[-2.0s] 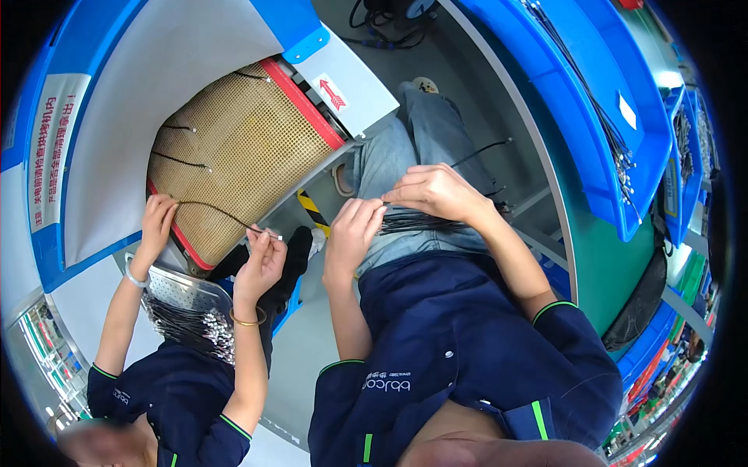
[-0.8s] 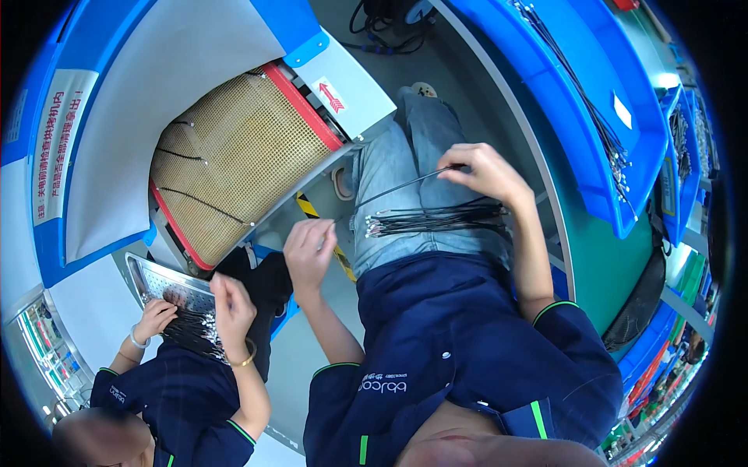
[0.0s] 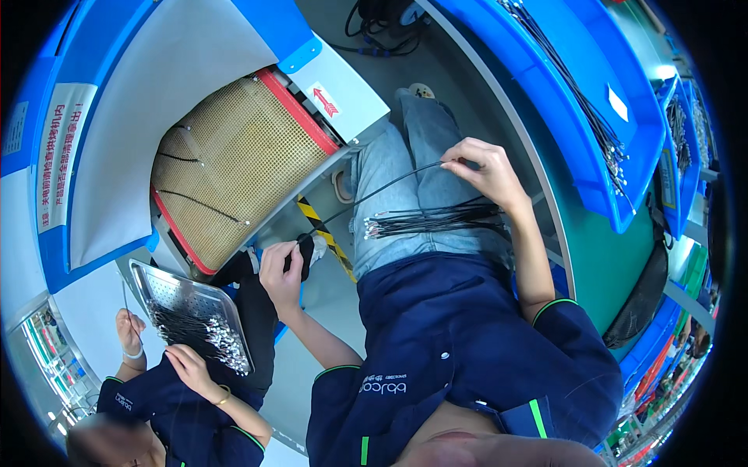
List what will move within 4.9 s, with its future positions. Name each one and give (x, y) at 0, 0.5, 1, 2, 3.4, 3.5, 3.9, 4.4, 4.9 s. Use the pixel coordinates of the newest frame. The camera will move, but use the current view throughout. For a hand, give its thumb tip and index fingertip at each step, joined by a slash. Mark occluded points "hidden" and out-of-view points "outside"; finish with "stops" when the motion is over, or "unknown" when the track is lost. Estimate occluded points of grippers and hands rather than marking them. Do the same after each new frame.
black cable with metal connectors: (374, 193) (366, 200) (279, 161) (237, 130) stops
left hand: (294, 247)/(291, 244) (289, 254)/(286, 251) (229, 174)/(225, 172) (193, 159)/(184, 147) outside outside outside outside (373, 230)/(367, 213)
right hand: (447, 166)/(447, 159) (440, 173)/(441, 167) (382, 158)/(385, 153) (393, 190)/(394, 178) (440, 222)/(441, 215) (441, 222)/(442, 215) (445, 226)/(442, 218) (453, 220)/(449, 212) (448, 209)/(441, 204)

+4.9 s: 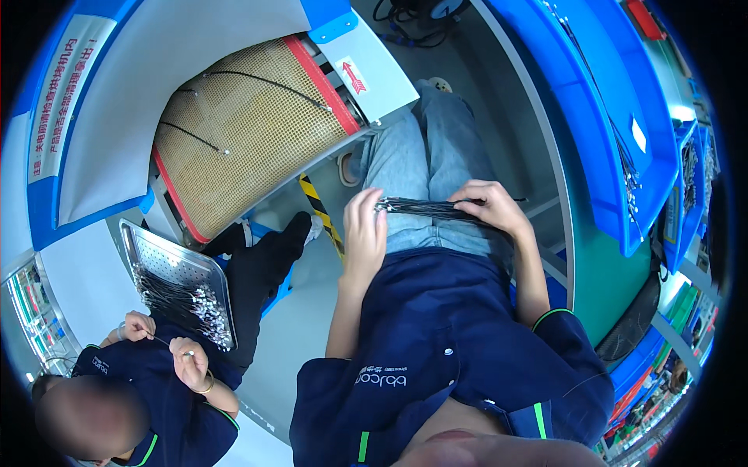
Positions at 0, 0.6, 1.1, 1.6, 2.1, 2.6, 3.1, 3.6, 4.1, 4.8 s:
black cable with metal connectors: hidden hidden hidden (408, 193) (464, 176) (456, 183) (458, 186) (450, 187) (443, 184) (376, 173)
left hand: (383, 216)/(379, 197) (393, 221)/(390, 212) (375, 218)/(372, 211) (345, 218)/(343, 215) (395, 209)/(390, 201) (392, 215)/(389, 207) (385, 210)/(384, 201) (377, 215)/(376, 208) (365, 214)/(362, 210) (298, 218)/(293, 215)
right hand: (460, 206)/(454, 200) (456, 200)/(452, 192) (462, 203)/(457, 192) (473, 188)/(467, 178) (417, 206)/(410, 198) (404, 213)/(403, 205) (401, 212)/(401, 204) (397, 208)/(395, 198) (407, 203)/(404, 193) (462, 164)/(459, 155)

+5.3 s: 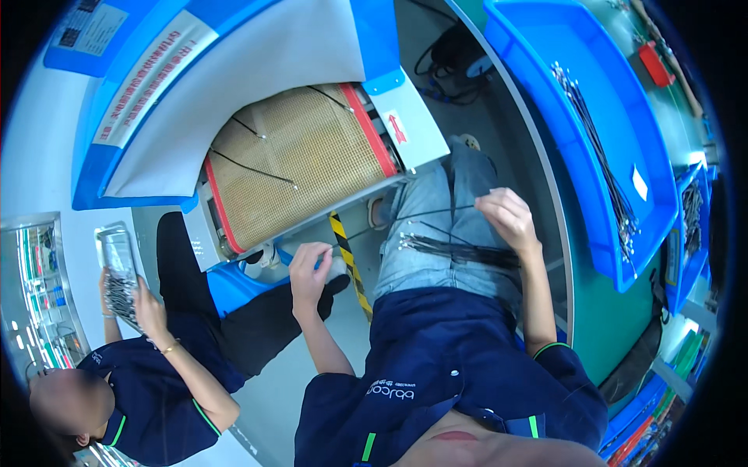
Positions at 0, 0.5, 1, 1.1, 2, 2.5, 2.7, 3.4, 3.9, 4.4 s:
black cable with metal connectors: (403, 218) (396, 220) (386, 233) (388, 228) (398, 232) (391, 235) (384, 236) (375, 237) (373, 238) (361, 227)
left hand: (328, 252)/(326, 247) (325, 253)/(323, 248) (321, 241)/(317, 236) (320, 243)/(316, 238) (332, 241)/(329, 237) (314, 248)/(312, 243) (307, 251)/(305, 247) (291, 258)/(288, 254) (289, 257)/(285, 255) (283, 236)/(280, 233)
right hand: (481, 208)/(482, 204) (476, 205)/(474, 199) (468, 236)/(461, 227) (472, 227)/(468, 216) (480, 231)/(480, 226) (468, 236)/(469, 228) (462, 233)/(466, 227) (449, 234)/(451, 229) (448, 232)/(452, 227) (441, 232)/(444, 227)

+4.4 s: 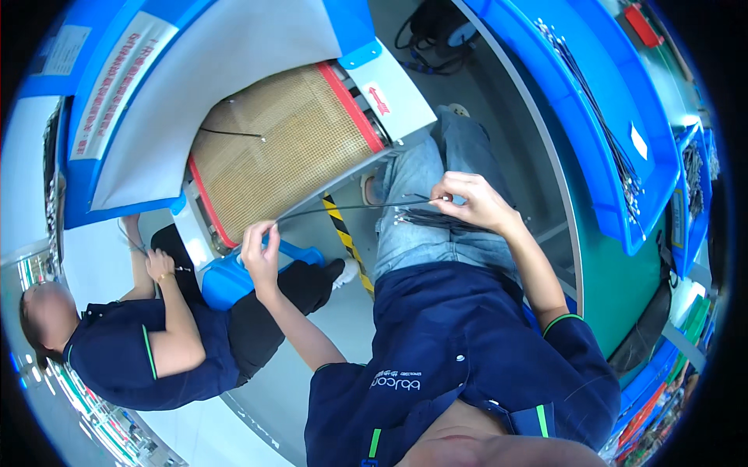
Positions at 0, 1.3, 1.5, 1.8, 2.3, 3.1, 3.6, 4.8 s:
black cable with metal connectors: (351, 207) (295, 108) stops
bundle of black cables: (453, 221) (453, 221) (453, 221) (453, 221) (453, 220) (446, 237) (447, 247) (445, 252)
left hand: (272, 225)/(269, 222) (256, 138)/(251, 116) (322, 212)/(348, 175) (401, 224)/(406, 204) (433, 221)/(427, 202) (399, 206)/(396, 198) (400, 213)/(394, 218) (398, 234)/(395, 236)
right hand: (435, 204)/(438, 198) (378, 194)/(379, 150) (378, 266)/(360, 241) (444, 212)/(443, 200) (456, 226)/(455, 215) (449, 246)/(448, 242) (450, 256)/(451, 251) (452, 244)/(451, 238)

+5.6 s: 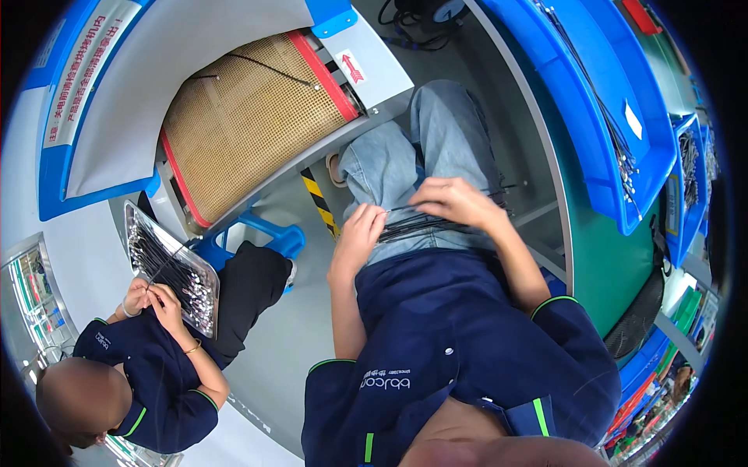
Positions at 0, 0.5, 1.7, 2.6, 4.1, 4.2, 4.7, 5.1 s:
black cable with metal connectors: (444, 198) (452, 180) (455, 185) (411, 187) (380, 192) (379, 192) (373, 194) (362, 186)
left hand: (382, 217)/(381, 216) (391, 221)/(389, 216) (389, 210)/(387, 205) (347, 216)/(345, 212) (302, 231)/(300, 227) (300, 231)/(298, 227) (295, 229)/(292, 226) (293, 229)/(289, 226)
right hand: (421, 209)/(415, 200) (406, 217)/(399, 209) (405, 209)/(402, 200) (435, 188)/(428, 180) (449, 177)/(451, 170) (448, 179)/(450, 171) (447, 184)/(449, 177) (440, 190)/(442, 183)

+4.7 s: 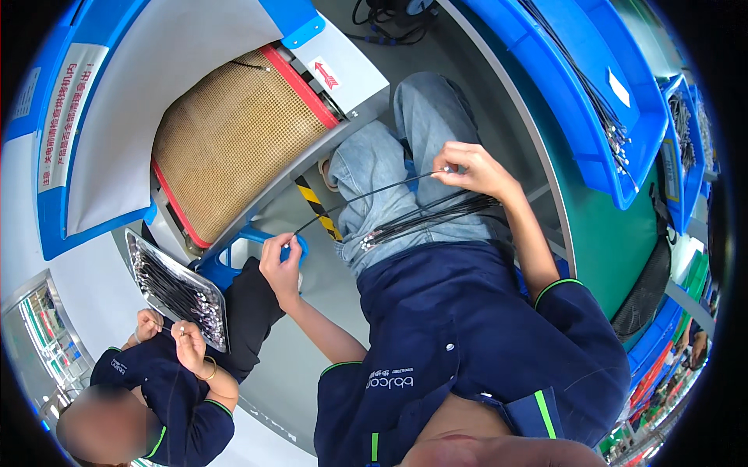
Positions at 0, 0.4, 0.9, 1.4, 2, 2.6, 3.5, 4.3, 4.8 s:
black cable with metal connectors: (363, 196) (352, 189) (362, 191) (372, 193) (369, 198) (370, 203) (271, 106) (261, 104) (261, 104)
left hand: (292, 239)/(288, 236) (290, 239)/(286, 236) (306, 236)/(301, 233) (306, 239)/(302, 237) (305, 244)/(302, 242) (297, 245)/(293, 240) (216, 112)/(213, 109) (306, 180)/(308, 165) (374, 223)/(376, 215)
right hand: (436, 178)/(438, 171) (430, 184)/(431, 177) (445, 162)/(441, 158) (450, 162)/(450, 156) (450, 170)/(451, 164) (450, 184)/(450, 178) (331, 131)/(332, 124) (427, 197)/(428, 186) (435, 207)/(433, 204)

